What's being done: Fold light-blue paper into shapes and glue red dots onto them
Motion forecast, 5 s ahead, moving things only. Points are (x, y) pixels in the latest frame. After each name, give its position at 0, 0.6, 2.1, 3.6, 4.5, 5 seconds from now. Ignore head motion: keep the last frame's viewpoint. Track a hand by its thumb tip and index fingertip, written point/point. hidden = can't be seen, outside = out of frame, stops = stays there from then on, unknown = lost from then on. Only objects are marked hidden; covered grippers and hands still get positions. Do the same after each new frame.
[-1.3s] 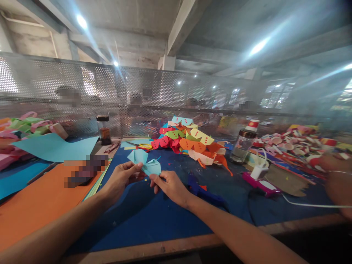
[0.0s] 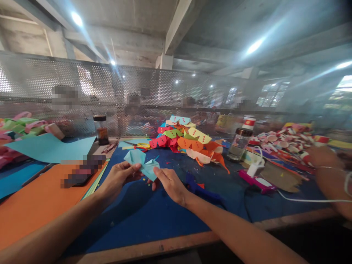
light-blue folded paper butterfly: (141, 164) (141, 162) (149, 168) (129, 157) (128, 155) (130, 159)
blue hot glue gun: (199, 191) (199, 191) (199, 191) (198, 189) (159, 150) (159, 160)
left hand: (143, 164)/(138, 170) (141, 163)/(139, 167) (141, 163)/(140, 161) (122, 156)/(119, 159) (119, 154)/(117, 158) (122, 157)/(120, 160)
right hand: (155, 164)/(148, 185) (147, 172)/(151, 187) (159, 161)/(160, 165) (204, 195)/(199, 183) (155, 158)/(155, 160) (155, 166)/(162, 172)

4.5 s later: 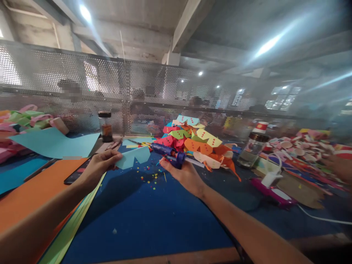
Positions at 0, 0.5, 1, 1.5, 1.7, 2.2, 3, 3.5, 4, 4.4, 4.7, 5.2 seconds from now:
light-blue folded paper butterfly: (133, 156) (135, 160) (136, 161) (137, 162) (138, 161) (138, 163) (138, 162) (138, 163) (138, 162) (138, 163) (137, 161) (128, 151)
blue hot glue gun: (169, 154) (168, 164) (164, 169) (164, 169) (164, 169) (163, 169) (164, 169) (163, 169) (164, 169) (163, 169) (166, 166) (172, 154)
left hand: (124, 155)/(122, 158) (127, 158)/(124, 160) (128, 159)/(126, 162) (128, 159)/(126, 163) (129, 160)/(126, 163) (129, 160)/(127, 164) (129, 160)/(127, 163) (129, 160)/(127, 164) (129, 160)/(126, 163) (129, 160)/(127, 164) (129, 159)/(126, 162) (121, 152)/(118, 155)
right hand: (163, 161)/(163, 163) (162, 170)/(169, 176) (160, 174)/(170, 179) (160, 174)/(170, 179) (160, 174)/(170, 179) (160, 175)/(170, 179) (160, 175)/(170, 180) (160, 175)/(171, 180) (160, 175)/(171, 180) (160, 176)/(171, 181) (161, 173)/(169, 179) (165, 161)/(166, 166)

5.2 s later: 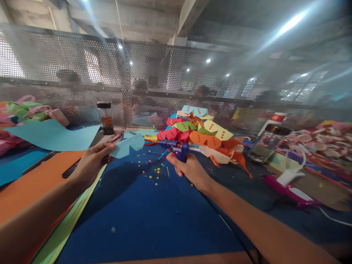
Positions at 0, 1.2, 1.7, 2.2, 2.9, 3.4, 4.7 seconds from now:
light-blue folded paper butterfly: (128, 144) (129, 150) (129, 152) (131, 152) (135, 156) (137, 156) (139, 159)
blue hot glue gun: (176, 148) (164, 148) (163, 148) (165, 145) (174, 144) (170, 160) (171, 162)
left hand: (119, 146)/(116, 148) (120, 148)/(114, 152) (120, 150)/(116, 154) (124, 149)/(121, 155) (128, 153)/(126, 159) (129, 154)/(126, 159) (129, 155)/(128, 161)
right hand: (168, 155)/(170, 161) (159, 153)/(164, 156) (159, 154)/(164, 157) (161, 151)/(164, 155) (167, 151)/(178, 166) (163, 167)/(167, 173) (164, 168)/(169, 172)

